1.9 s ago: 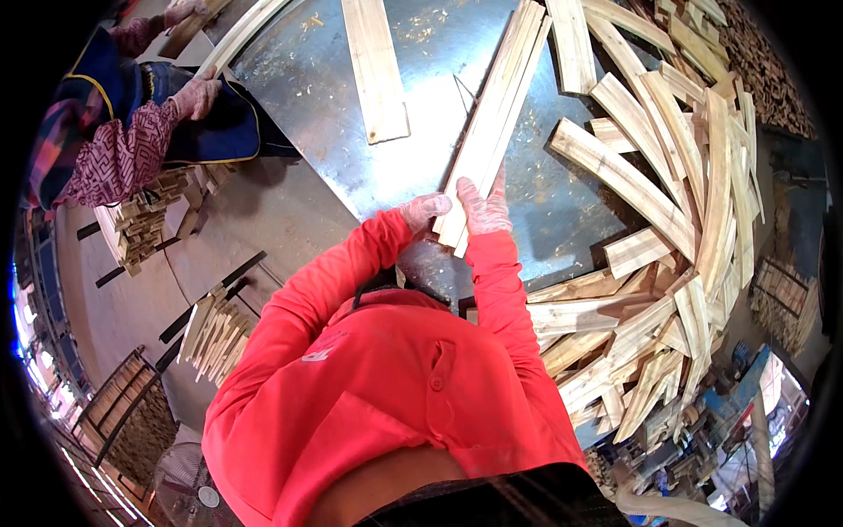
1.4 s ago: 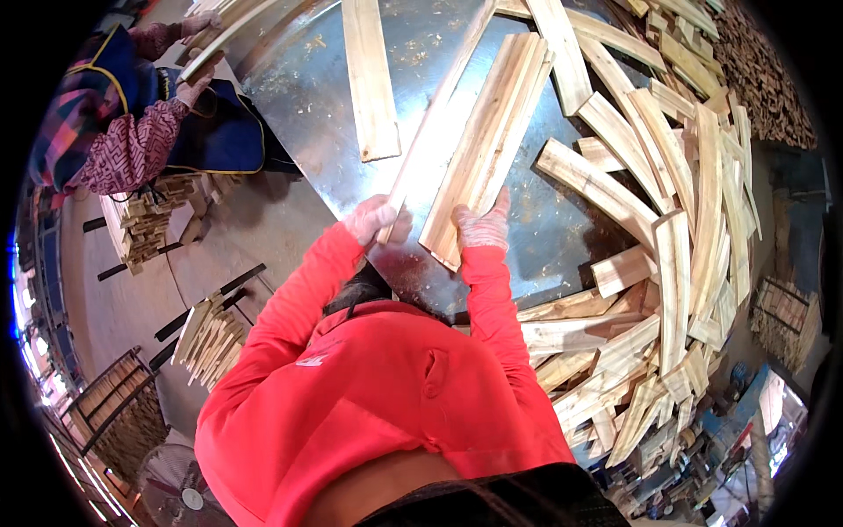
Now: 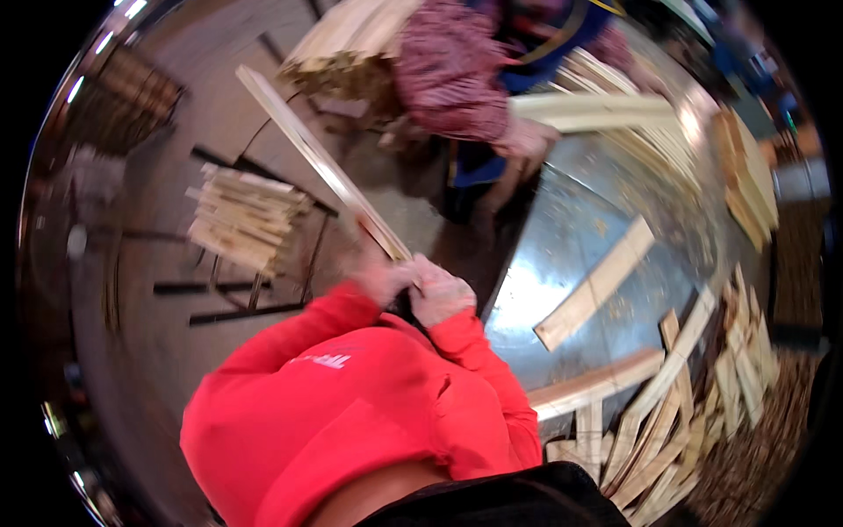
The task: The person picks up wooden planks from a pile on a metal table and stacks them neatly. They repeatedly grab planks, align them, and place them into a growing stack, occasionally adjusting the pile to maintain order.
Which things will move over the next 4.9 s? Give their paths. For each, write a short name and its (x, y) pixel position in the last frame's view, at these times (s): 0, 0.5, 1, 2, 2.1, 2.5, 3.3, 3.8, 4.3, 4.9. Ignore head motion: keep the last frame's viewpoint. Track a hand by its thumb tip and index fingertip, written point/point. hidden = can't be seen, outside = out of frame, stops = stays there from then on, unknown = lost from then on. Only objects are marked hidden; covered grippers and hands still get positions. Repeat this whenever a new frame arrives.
narrow pale wooden plank: (323, 165) (281, 44) (354, 32) hidden hidden hidden hidden hidden hidden hidden
wide pale wooden plank: (595, 285) (595, 285) (599, 281) (606, 275) (607, 273) (500, 342) outside outside outside hidden
left hand: (365, 224)/(347, 197) (281, 78)/(274, 75) (345, 55)/(326, 49) (370, 70)/(371, 54) (358, 138)/(371, 121) (434, 346)/(481, 343) outside outside outside outside
right hand: (422, 287)/(423, 265) (440, 240)/(446, 225) (426, 238)/(435, 237) (538, 292)/(571, 331) (547, 297)/(580, 335) (464, 383)/(478, 359) (330, 508)/outside (317, 516)/(304, 511) (331, 523)/(326, 519) outside

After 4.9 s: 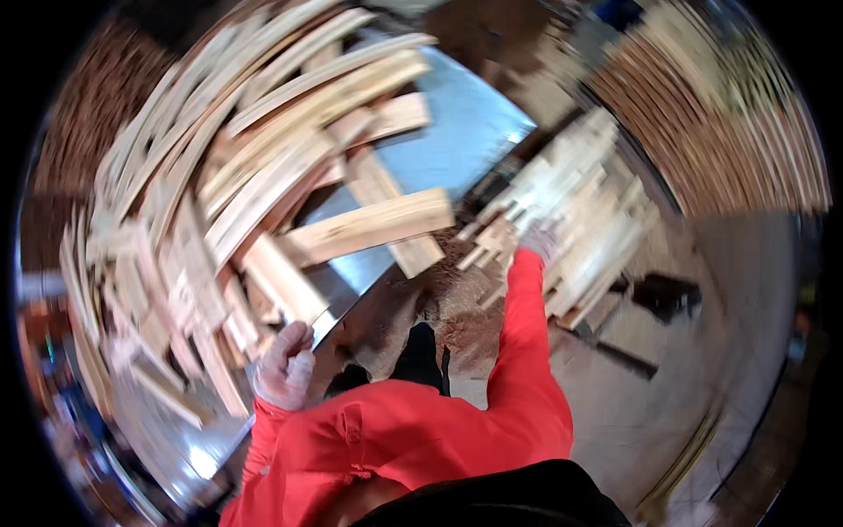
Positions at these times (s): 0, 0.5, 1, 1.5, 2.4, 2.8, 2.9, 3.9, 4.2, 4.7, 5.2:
bundle of pale wooden planks: hidden (156, 373) (195, 397) (168, 438) (179, 448) stops
long pale wooden plank: (129, 321) (129, 321) (129, 321) (128, 327) (180, 380) (173, 398) (170, 399) (175, 418) (171, 422) (158, 432) (158, 432)
streaked wooden plank: (143, 331) (143, 331) (143, 331) (143, 331) (143, 310) (163, 394) (161, 396) (171, 413) (169, 420) (158, 430) (158, 430)
wide tan wooden plank: hidden hidden (121, 330) (121, 330) (121, 330) (121, 330) (121, 330) (129, 362) (151, 382) (157, 400) (160, 411)
left hand: (302, 355)/(299, 328) (175, 393)/(166, 409) (197, 430)/(196, 423) (183, 467)/(179, 471) (187, 401)/(189, 396) (179, 413)/(182, 409) (176, 416)/(180, 411) (196, 442)/(197, 445) (196, 449)/(191, 451) (173, 437)/(168, 433) (169, 416)/(170, 402)
right hand: (536, 219)/(551, 220) (159, 322)/(143, 281) (152, 339)/(131, 317) (137, 338)/(122, 318) (168, 346)/(154, 320) (149, 382)/(147, 361) (136, 361)/(140, 339) (140, 372)/(145, 363) (163, 388)/(171, 394) (166, 406)/(168, 388) (171, 419)/(166, 403)

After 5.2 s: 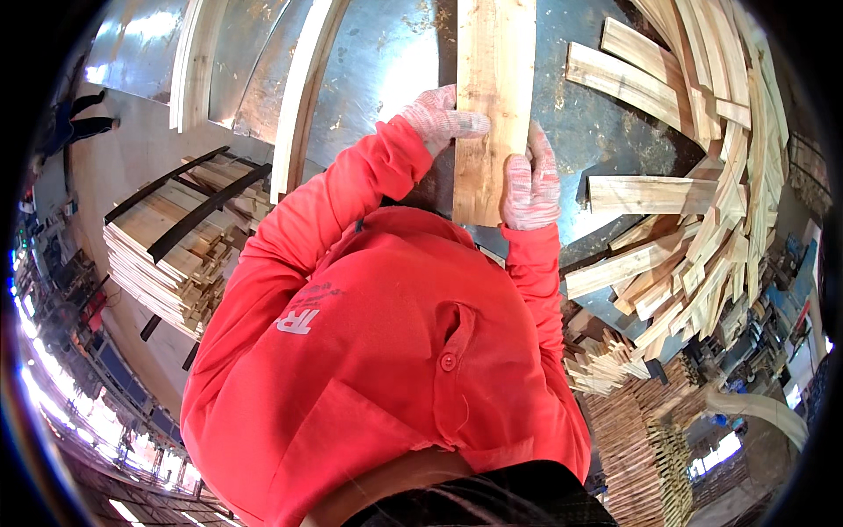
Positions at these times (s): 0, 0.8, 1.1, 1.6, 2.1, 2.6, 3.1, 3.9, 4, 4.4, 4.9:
long pale wooden plank: (300, 92) (330, 47) (338, 36) (352, 19) (200, 24) (198, 20) hidden hidden hidden hidden hidden
streaked wooden plank: (310, 92) (341, 44) (350, 34) (364, 18) (206, 22) (204, 22) hidden hidden hidden hidden hidden
wide tan wooden plank: (494, 99) (358, 41) (354, 49) (383, 19) (213, 22) (211, 23) hidden hidden hidden hidden hidden
bunch of loose wooden planks: hidden hidden hidden hidden hidden (675, 5) (675, 5) (578, 51) (531, 58) (482, 52) (471, 18)
pinkish wooden plank: hidden hidden hidden hidden hidden hidden hidden (617, 46) (594, 67) (563, 106) (624, 104)
left hand: (484, 125)/(489, 97) (350, 107)/(319, 82) (328, 83)/(360, 73) (376, 61)/(349, 50) (201, 80)/(185, 63) (179, 107)/(157, 75) (488, 21)/(481, 5) (532, 46)/(539, 53) (471, 41)/(476, 51) (460, 74)/(406, 41) (481, 54)/(440, 3)
right hand: (505, 158)/(524, 126) (343, 180)/(347, 141) (376, 130)/(368, 111) (375, 107)/(378, 97) (388, 119)/(394, 101) (474, 101)/(486, 87) unknown

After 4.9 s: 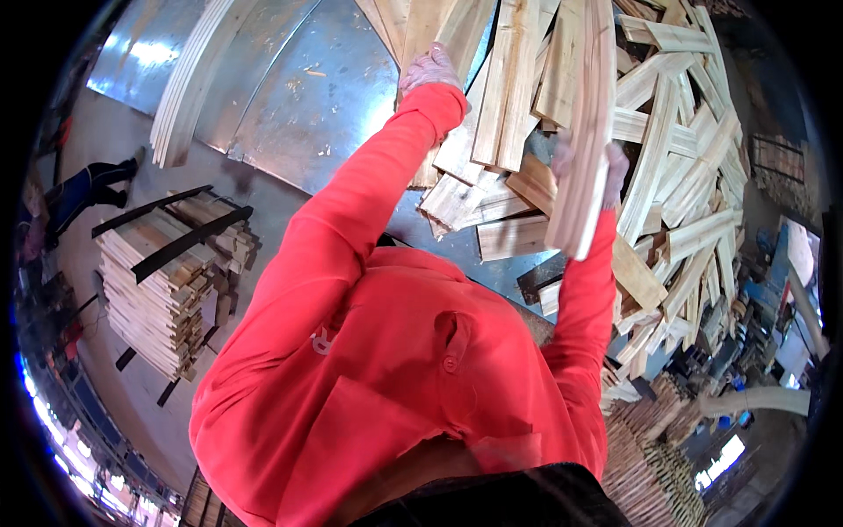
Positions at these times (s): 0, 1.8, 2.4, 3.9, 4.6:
yellowish wooden plank: hidden hidden (371, 10) outside hidden
bundle of pale wooden planks: hidden (275, 32) (281, 41) (303, 24) (302, 31)
tan wooden plank: hidden hidden hidden outside (357, 9)
left hand: (461, 93)/(428, 47) (243, 104)/(233, 88) (241, 141)/(224, 114) (273, 124)/(250, 102) (280, 105)/(264, 94)
right hand: (611, 151)/(576, 124) (390, 66)/(406, 56) outside unknown

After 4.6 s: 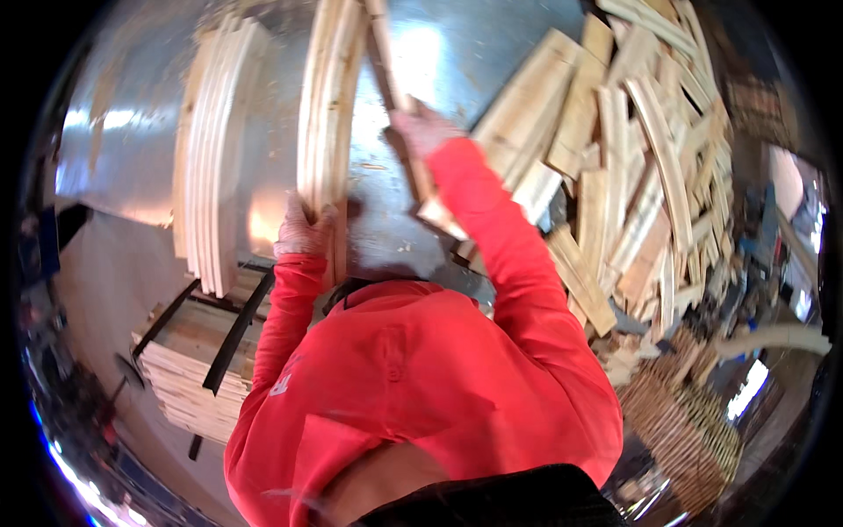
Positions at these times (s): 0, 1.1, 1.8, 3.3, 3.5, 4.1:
bundle of pale wooden planks: (220, 152) (220, 152) (220, 152) (235, 166) (244, 160) (184, 136)
bundle of pale wooden planks: (329, 119) (355, 128) (393, 172) (277, 145) (276, 140) (253, 156)
tan wooden plank: (395, 92) (384, 135) (419, 178) hidden hidden hidden
light wooden plank: (580, 95) (587, 108) (481, 171) hidden hidden hidden
golden wooden plank: hidden hidden hidden (511, 45) (511, 45) (455, 0)
left hand: (339, 212)/(307, 196) (365, 223)/(314, 172) (405, 220)/(360, 169) (180, 205)/(177, 218) (193, 194)/(175, 197) (330, 176)/(318, 137)
right hand: (395, 119)/(413, 104) (542, 125)/(579, 124) (485, 238)/(517, 202) (273, 236)/(298, 175) (266, 249)/(273, 205) (467, 28)/outside

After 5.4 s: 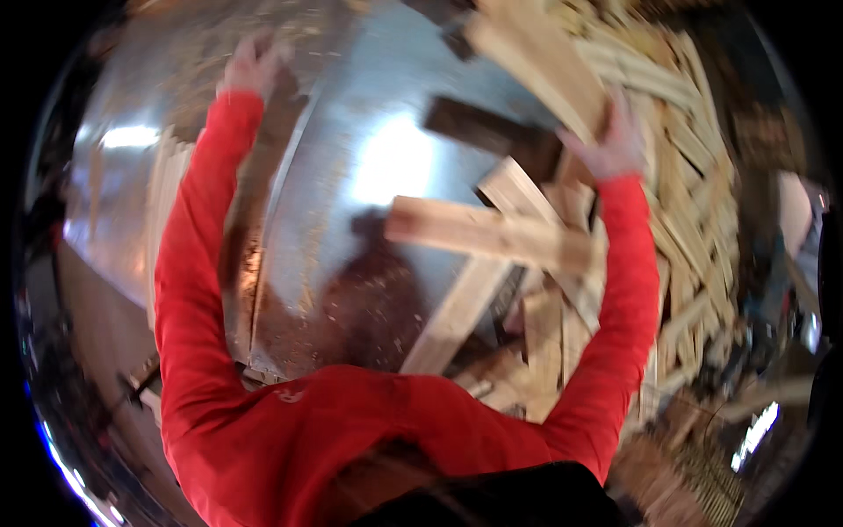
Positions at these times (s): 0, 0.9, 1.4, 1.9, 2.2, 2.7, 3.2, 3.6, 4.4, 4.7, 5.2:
knotted pale wooden plank: hidden (383, 268) (452, 297) hidden hidden hidden hidden hidden hidden hidden hidden
wide knotted wooden plank: (543, 66) (475, 276) (391, 298) (421, 328) (426, 327) (397, 332) (365, 308) (330, 283) (330, 283) (332, 262) (321, 324)
orange-tan wooden plank: hidden hidden (546, 442) (546, 442) (538, 362) (474, 452) (391, 385) (395, 421) (392, 299) (366, 344) (416, 404)
left hand: (286, 40)/(271, 27) (373, 296)/(358, 283) (399, 309)/(396, 300) (413, 328)/(421, 321) (420, 320)/(414, 309) (399, 316)/(378, 302) (357, 284)/(337, 282) (405, 384)/(389, 333) (155, 59)/(167, 57) (301, 267)/(257, 233) (325, 341)/(331, 307)
right hand: (569, 136)/(612, 85) (457, 255)/(471, 220) (530, 404)/(556, 378) (476, 324)/(487, 297) (524, 390)/(557, 369) (493, 331)/(455, 303) (391, 308)/(391, 270) (397, 307)/(384, 278) (414, 302)/(419, 275) (425, 298)/(385, 271) (441, 273)/(409, 259)

